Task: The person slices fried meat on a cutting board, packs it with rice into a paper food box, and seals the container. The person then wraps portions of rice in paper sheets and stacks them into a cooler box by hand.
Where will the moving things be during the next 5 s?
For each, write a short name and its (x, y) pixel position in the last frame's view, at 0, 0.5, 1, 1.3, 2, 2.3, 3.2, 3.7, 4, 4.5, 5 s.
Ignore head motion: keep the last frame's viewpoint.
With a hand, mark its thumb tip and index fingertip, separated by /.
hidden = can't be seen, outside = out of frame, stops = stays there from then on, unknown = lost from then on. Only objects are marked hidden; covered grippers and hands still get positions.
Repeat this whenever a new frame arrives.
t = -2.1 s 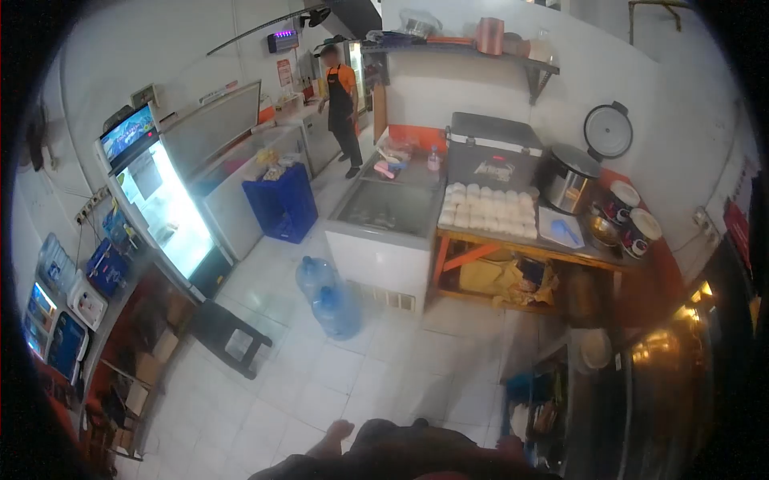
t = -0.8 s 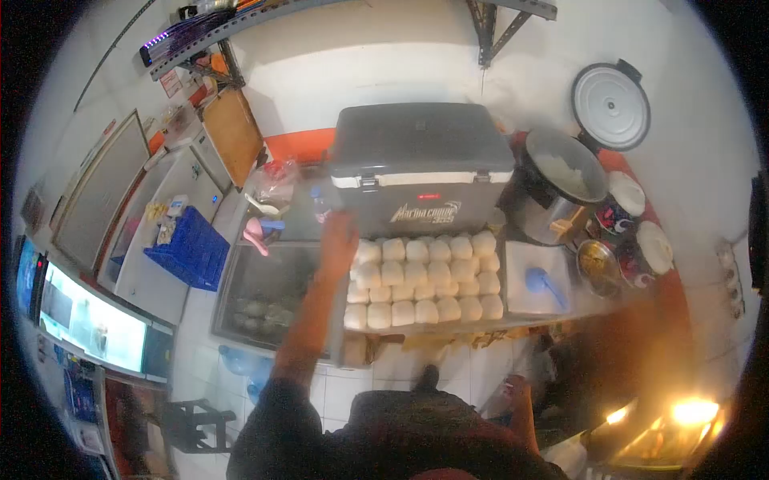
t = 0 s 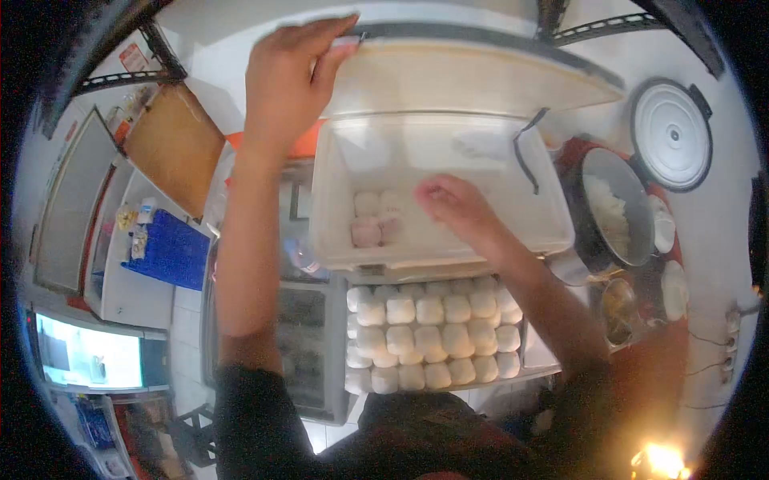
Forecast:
gray and white cooler lid: (469, 70) (456, 62) (398, 74) (371, 81) (446, 75) (420, 60) (349, 84) (328, 92) (389, 78) (552, 114) (552, 114)
rice ball in red-printed wrapper: (367, 230) (380, 205) (392, 183) (567, 289) (586, 324) (572, 310) (572, 303) stops
rice ball in red-printed wrapper: (392, 226) (459, 244) (523, 263) (556, 273) (579, 319) stops
blue plastic rice scoop: (559, 331) (559, 331) (559, 331) (559, 331) (559, 331) (559, 331) (559, 331) (560, 329) (558, 329) (660, 253) (606, 325)
left hand: (343, 55)/(350, 22) (320, 42)/(321, 22) (341, 27)/(340, 6) (356, 27)/(358, 4) (306, 53)/(303, 34) (256, 72)/(264, 51) outside (363, 5)/outside (404, 24)/outside (581, 271)/(590, 261) (576, 309)/(573, 289)
right hand: (420, 204)/(421, 197) (353, 243)/(370, 213) (403, 188)/(402, 176) (561, 308)/(561, 263) (576, 317)/(589, 318) (565, 299)/(580, 299) (537, 317)/(545, 307) (565, 344)/(576, 330) (567, 340)/(573, 330) (660, 267)/(668, 252) (603, 334)/(607, 328)

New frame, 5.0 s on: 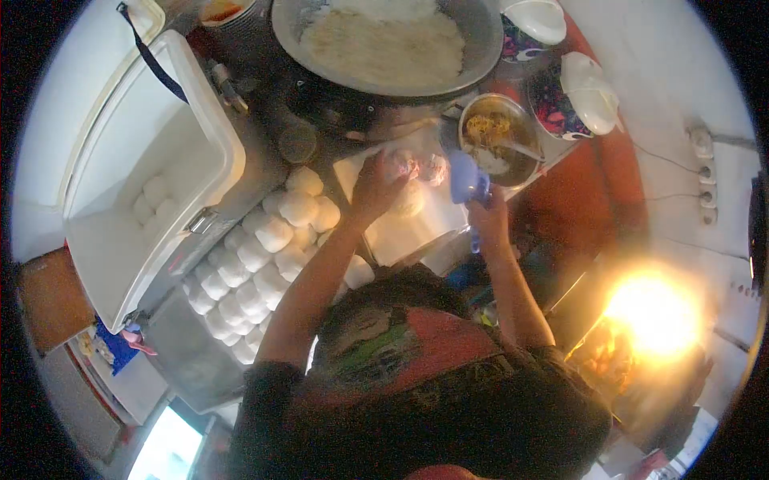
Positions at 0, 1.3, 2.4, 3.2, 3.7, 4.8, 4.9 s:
rice ball in red-printed wrapper: (400, 166) (399, 187) (357, 182) (324, 160) (301, 136) (294, 139) (294, 139)
rice ball in red-printed wrapper: (433, 169) (433, 169) (433, 169) (422, 161) (335, 153) stops
blue plastic rice scoop: (467, 182) (476, 198) (491, 156) stops
left hand: (403, 177)/(388, 150) (383, 163)/(408, 163) (368, 175)/(357, 170) (338, 169)/(315, 152) (309, 147)/(305, 122) (379, 174)/(371, 158) (380, 169)/(372, 154)
right hand: (463, 200)/(469, 188) (473, 210)/(483, 198) (494, 162)/(504, 150) (422, 176)/(426, 144) (334, 167)/(351, 137) (446, 180)/(444, 172) (444, 177)/(441, 168)

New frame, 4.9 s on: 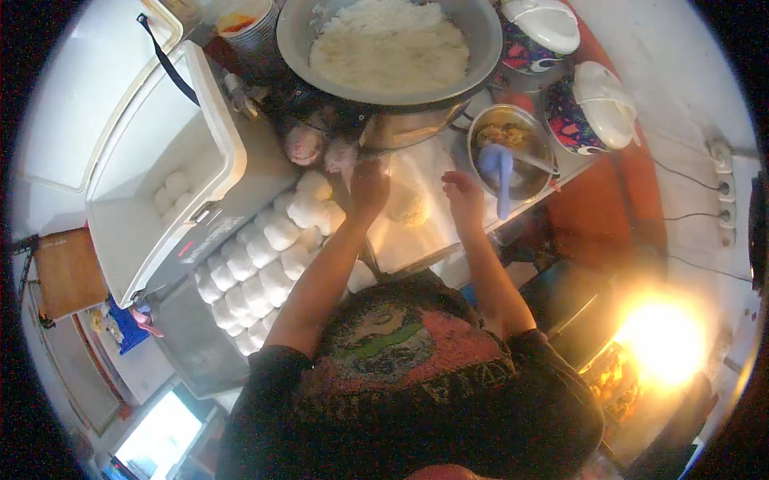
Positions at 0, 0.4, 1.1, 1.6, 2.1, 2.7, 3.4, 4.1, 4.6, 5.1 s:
rice portion with white paper sheet: (406, 204) (406, 204) (410, 216) (399, 217) (411, 226) (415, 225) (407, 218) (407, 206) (410, 210) (397, 212)
left hand: (387, 177)/(379, 162) (374, 174)/(370, 168) (395, 226)/(398, 222) (369, 225)/(366, 212) (397, 243)/(403, 247) (404, 226)/(400, 222) (388, 211)/(389, 207) (377, 216)/(379, 213) (387, 224)/(387, 217) (383, 237)/(381, 218)
right hand: (448, 187)/(446, 178) (424, 172)/(420, 158) (431, 213)/(416, 189) (432, 243)/(418, 212) (427, 246)/(420, 217) (425, 217)/(426, 211) (431, 206)/(429, 202) (434, 211)/(427, 206) (416, 199)/(423, 200) (383, 223)/(406, 198)

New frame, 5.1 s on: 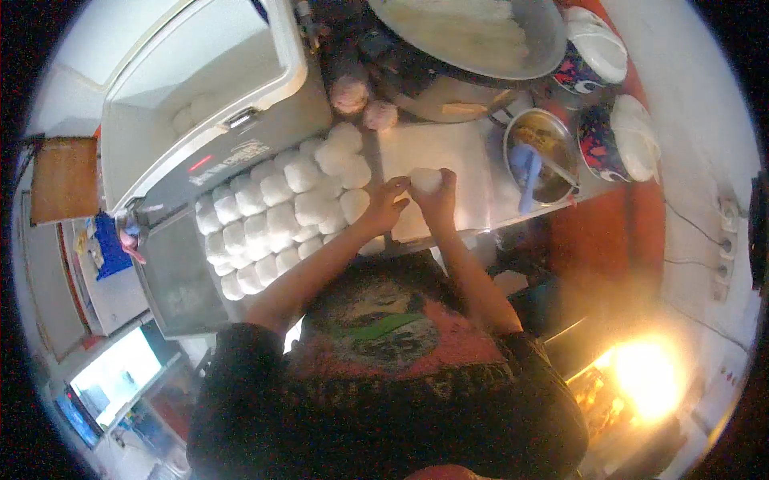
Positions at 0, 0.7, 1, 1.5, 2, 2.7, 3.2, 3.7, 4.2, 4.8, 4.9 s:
rice portion with white paper sheet: (425, 181) (344, 194) (332, 192) (335, 187) (323, 188) (139, 76) (252, 119) (256, 133) stops
white wrapped rice ball: hidden (310, 208) (310, 208) (307, 205) (310, 205) (133, 106) (237, 128) (231, 147) (229, 148) (190, 139) (190, 139)
pair of white wrapped rice balls: hidden (267, 226) (267, 226) (266, 224) (270, 225) (228, 253) (186, 294) (164, 296) (142, 295) (86, 232) (94, 165)
left hand: (406, 202)/(408, 183) (271, 236)/(260, 226) (277, 232)/(252, 224) (292, 223)/(260, 213) (298, 233)/(261, 208) (217, 277)/(227, 241) (171, 297)/(191, 274) (151, 285)/(172, 267) (132, 270)/(152, 254) (82, 200)/(106, 178) (81, 157)/(110, 137)
right hand: (411, 187)/(438, 169) (328, 212)/(344, 179) (317, 210)/(333, 174) (300, 225)/(316, 188) (317, 214)/(315, 186) (111, 128)/(143, 78) (233, 142)/(244, 112) (236, 148)/(249, 122) (227, 160)/(227, 140) (199, 91)/(209, 77) (174, 57)/(184, 50)

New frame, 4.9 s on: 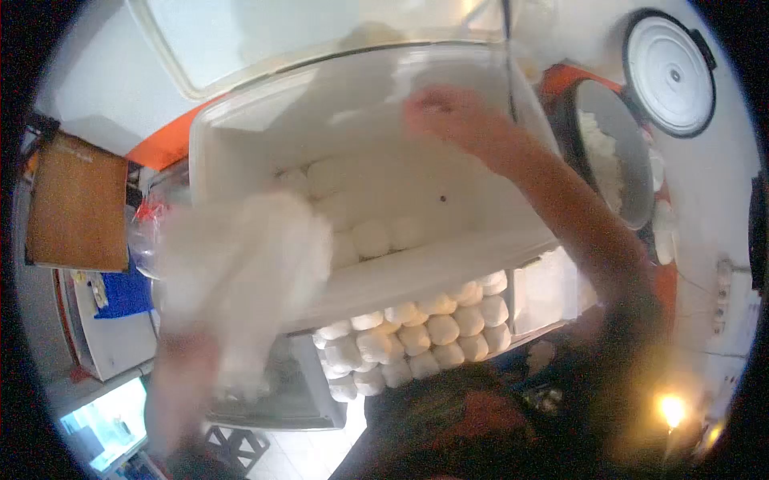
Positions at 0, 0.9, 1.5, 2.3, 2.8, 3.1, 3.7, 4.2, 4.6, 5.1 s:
pair of white wrapped rice balls: (244, 270) (451, 216) hidden hidden hidden hidden hidden hidden hidden (449, 219)
pair of white wrapped rice balls: (488, 261) (488, 261) (488, 261) (488, 261) (488, 261) (488, 268) (465, 256) (476, 255) (554, 298) (361, 154)
pair of white wrapped rice balls: (356, 349) (356, 349) (356, 349) (356, 349) (357, 350) (354, 340) (342, 352) (341, 353) (340, 359) (311, 420)
left hand: (235, 259)/(272, 216) (473, 220)/(451, 206) (525, 209)/(503, 160) (358, 476)/(333, 466) (400, 368)/(357, 353) (397, 351)/(347, 337) (394, 354)/(343, 342) (390, 359)/(347, 342) (336, 393)/(331, 361) (275, 423)/(285, 393)
right hand: (420, 128)/(413, 118) (592, 339)/(590, 331) (602, 305)/(596, 294) (556, 311)/(550, 308) (507, 361)/(498, 353) (473, 312)/(490, 283) (453, 293)/(475, 248) (483, 279)/(500, 251) (531, 317)/(513, 275) (351, 166)/(361, 148)

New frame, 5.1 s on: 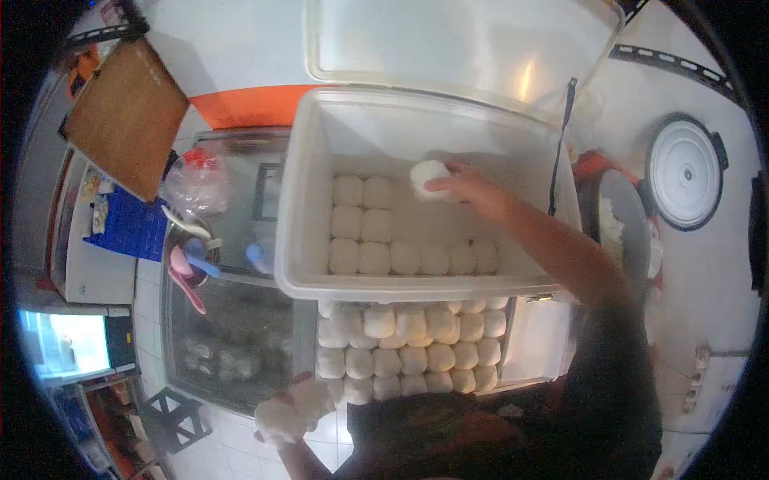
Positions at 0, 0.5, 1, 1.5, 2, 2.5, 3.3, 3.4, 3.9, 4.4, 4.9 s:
pair of white wrapped rice balls: (430, 180) (410, 226) (420, 228) stops
pair of white wrapped rice balls: (296, 410) (286, 407) (310, 349) (485, 193) (463, 225) (467, 229) hidden hidden hidden (474, 231) (474, 231)
pair of white wrapped rice balls: hidden hidden hidden (457, 322) (457, 322) (457, 322) (417, 311) (421, 310) (461, 360) (427, 177) (418, 196)
pair of white wrapped rice balls: hidden hidden hidden (397, 320) (397, 320) (397, 320) (352, 315) (350, 312) (349, 308) (353, 305) (323, 361)
left hand: (265, 401)/(282, 375) (258, 389)/(274, 364) (276, 320)/(329, 266) (505, 189)/(481, 186) (468, 228)/(467, 217) (469, 225)/(481, 209) (393, 331)/(353, 308) (399, 329)/(360, 308) (398, 327)/(360, 304) (383, 326)/(346, 303) (313, 365)/(311, 342)
right hand: (429, 185)/(432, 175) (405, 228)/(424, 212) (445, 184)/(443, 166) (581, 355)/(568, 339) (520, 367)/(516, 357) (526, 366)/(522, 357) (397, 337)/(418, 299) (394, 336)/(419, 300) (463, 389)/(466, 345) (422, 199)/(433, 169) (409, 200)/(427, 179)

